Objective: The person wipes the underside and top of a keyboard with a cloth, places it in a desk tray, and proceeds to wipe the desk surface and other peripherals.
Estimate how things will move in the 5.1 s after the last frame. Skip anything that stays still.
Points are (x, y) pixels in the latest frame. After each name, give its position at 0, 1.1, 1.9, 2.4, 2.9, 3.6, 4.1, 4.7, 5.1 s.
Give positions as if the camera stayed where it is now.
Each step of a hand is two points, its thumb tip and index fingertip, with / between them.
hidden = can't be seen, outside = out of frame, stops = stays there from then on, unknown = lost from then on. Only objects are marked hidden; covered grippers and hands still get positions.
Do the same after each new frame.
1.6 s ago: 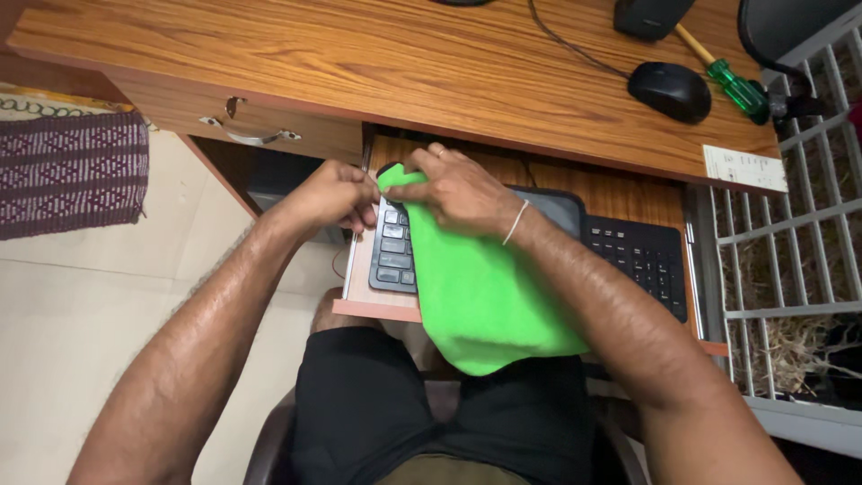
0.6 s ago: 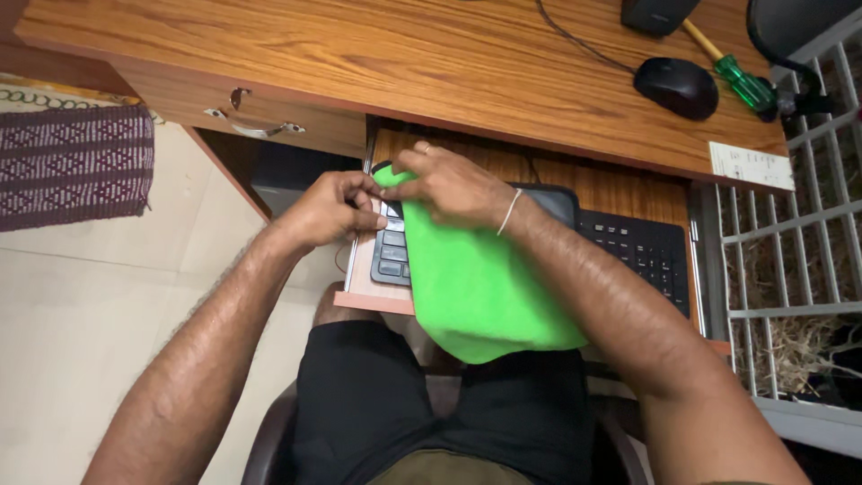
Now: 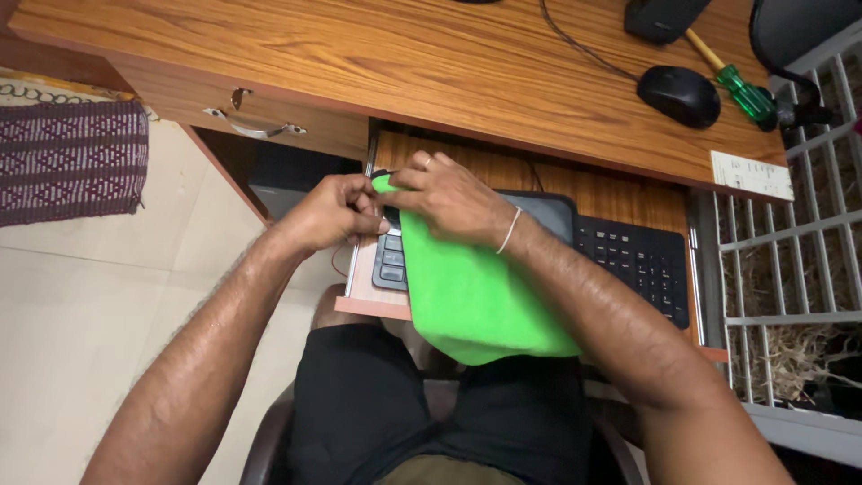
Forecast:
green microfiber cloth: (474, 290) (476, 294) (490, 288) (553, 300) (631, 310) (647, 340) (638, 324) (582, 311) (601, 320)
left hand: (386, 227)/(379, 212) (386, 226)/(390, 204) (383, 223)/(383, 195) (383, 223)/(384, 193) (384, 222)/(387, 196) (388, 215)/(387, 189) (415, 210)/(393, 167) (445, 298)/(449, 179) (451, 295)/(449, 176)
right hand: (427, 220)/(382, 200) (414, 209)/(386, 188) (490, 213)/(468, 187) (585, 228)/(570, 199) (701, 257)/(691, 227) (725, 301)/(698, 272) (678, 255)/(684, 227) (580, 228)/(567, 203) (624, 251)/(609, 228)

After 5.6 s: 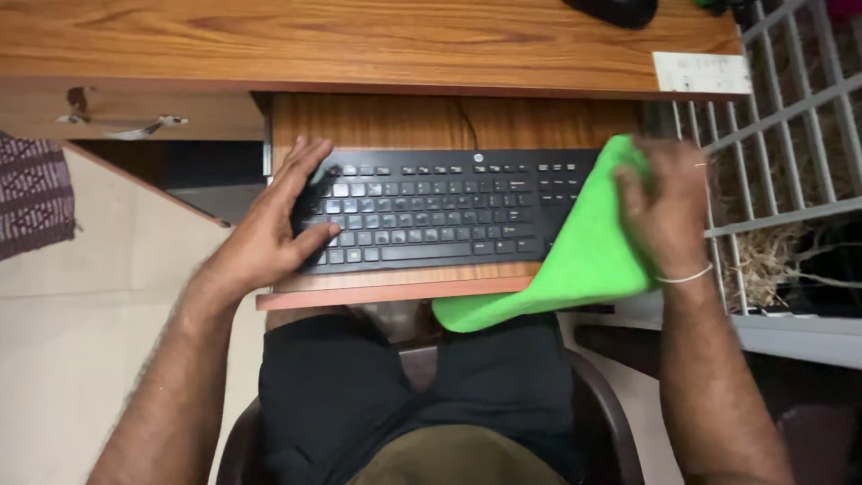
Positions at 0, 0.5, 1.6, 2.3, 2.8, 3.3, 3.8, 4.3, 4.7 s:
green microfiber cloth: (593, 249) (603, 232) stops
left hand: (335, 232)/(326, 145) (290, 217)/(277, 142) (301, 219)/(292, 156) (347, 295)/(327, 251) (353, 293)/(323, 255) (359, 295)/(351, 258) (358, 294)/(350, 257) (354, 292)/(345, 256) (354, 289)/(331, 264)
right hand: (631, 164)/(642, 149) (432, 284)/(431, 212) (425, 278)/(429, 217) (388, 313)/(384, 244) (358, 323)/(358, 256) (378, 314)/(390, 242) (361, 297)/(372, 225) (367, 291)/(386, 231) (401, 289)/(429, 261)

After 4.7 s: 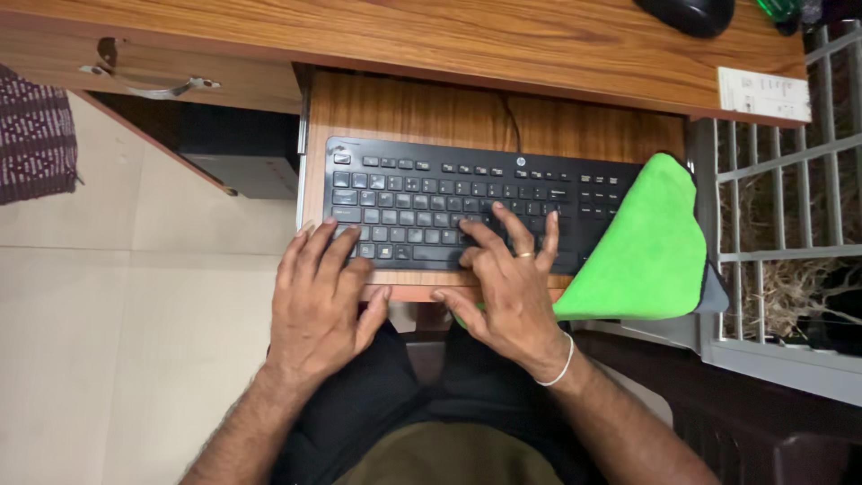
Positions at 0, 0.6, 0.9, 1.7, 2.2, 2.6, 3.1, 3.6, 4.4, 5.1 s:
green microfiber cloth: (648, 249) (648, 249) (648, 249) (648, 249) (648, 249) (648, 249) (616, 265) (698, 277) (649, 266) (645, 264)
left hand: (385, 289)/(364, 260) (383, 289)/(375, 254) (383, 289)/(375, 252) (403, 292)/(397, 242) (420, 283)/(413, 235) (418, 285)/(406, 236) (420, 282)/(399, 226) (420, 274)/(400, 215) (421, 280)/(393, 213) (422, 276)/(394, 210)
right hand: (435, 294)/(467, 266) (428, 306)/(448, 238) (418, 305)/(433, 238) (442, 300)/(465, 229) (436, 306)/(448, 238) (450, 287)/(487, 222) (596, 244)/(662, 200) (808, 254)/(815, 261) (633, 207)/(638, 164) (629, 216)/(626, 175)

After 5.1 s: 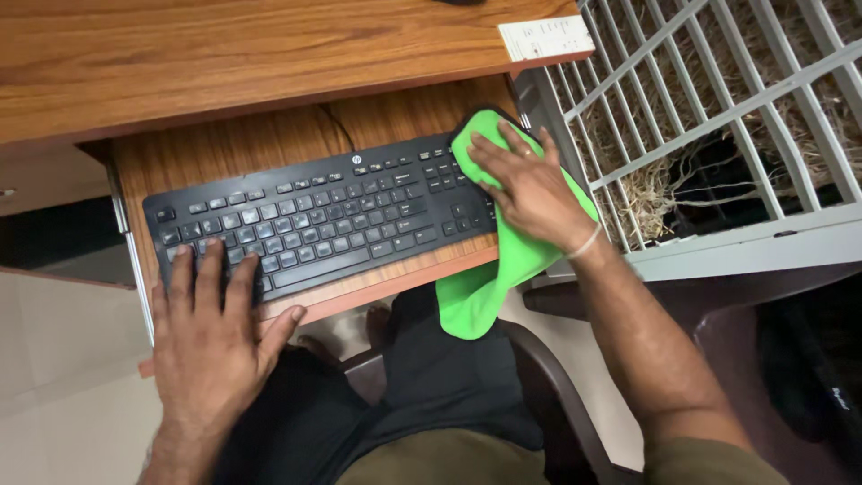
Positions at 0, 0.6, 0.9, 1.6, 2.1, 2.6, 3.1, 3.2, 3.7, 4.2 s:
green microfiber cloth: (515, 226) (511, 241) (516, 246) (503, 250) (517, 259) (518, 253) (485, 232) (486, 231) (485, 254) (489, 275)
right hand: (483, 189)/(468, 153) (494, 227)/(464, 188) (515, 248)/(484, 208) (483, 254)/(442, 226) (538, 255)/(504, 232) (555, 182)/(546, 178) (431, 176)/(405, 152) (433, 180)/(410, 154) (451, 209)/(425, 186) (483, 239)/(455, 227)

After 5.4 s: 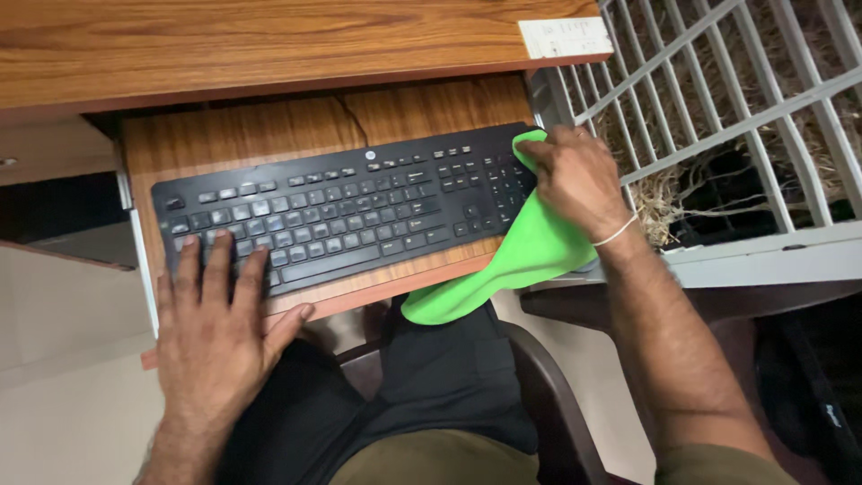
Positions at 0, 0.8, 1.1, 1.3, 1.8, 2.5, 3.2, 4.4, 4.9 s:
green microfiber cloth: (529, 242) (561, 213) (526, 233) (517, 234) (472, 241) (373, 253) (329, 266) (328, 261) (316, 268)
left hand: (309, 313)/(258, 251) (307, 310)/(258, 251) (286, 315)/(203, 250) (283, 317)/(179, 247) (292, 334)/(174, 248) (293, 336)/(177, 255) (288, 337)/(180, 253) (283, 347)/(137, 251) (283, 347)/(149, 245)
right hand: (542, 165)/(522, 147) (593, 108)/(596, 83) (499, 146)/(507, 132) (476, 161)/(479, 149) (382, 201)/(370, 181) (281, 173)/(281, 160) (232, 195)/(185, 190) (183, 197)/(193, 182) (147, 214)/(165, 191)

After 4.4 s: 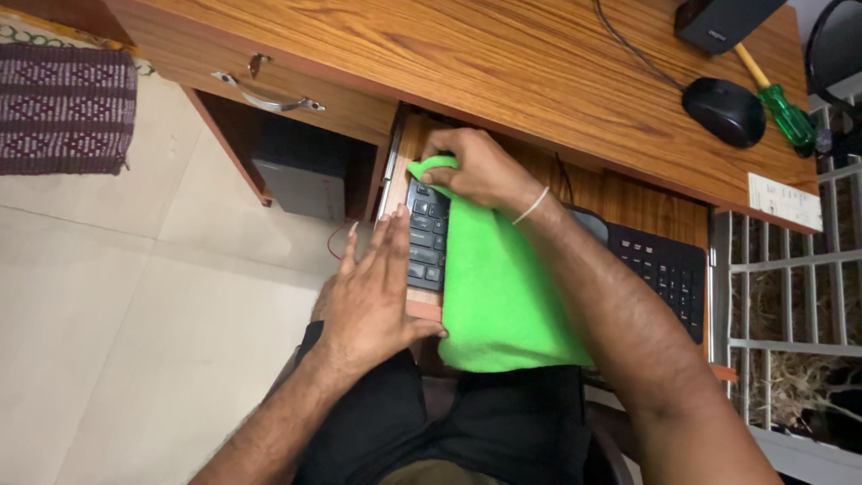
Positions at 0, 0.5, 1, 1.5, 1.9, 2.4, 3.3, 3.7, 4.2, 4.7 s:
right hand: (422, 182)/(431, 173) (396, 183)/(416, 173) (430, 181)/(441, 170) (411, 177)/(426, 170) (409, 166)/(424, 155) (416, 178)/(431, 166) (417, 174)/(434, 167) (412, 156)/(426, 133) (407, 173)/(420, 169) (396, 187)/(405, 175)

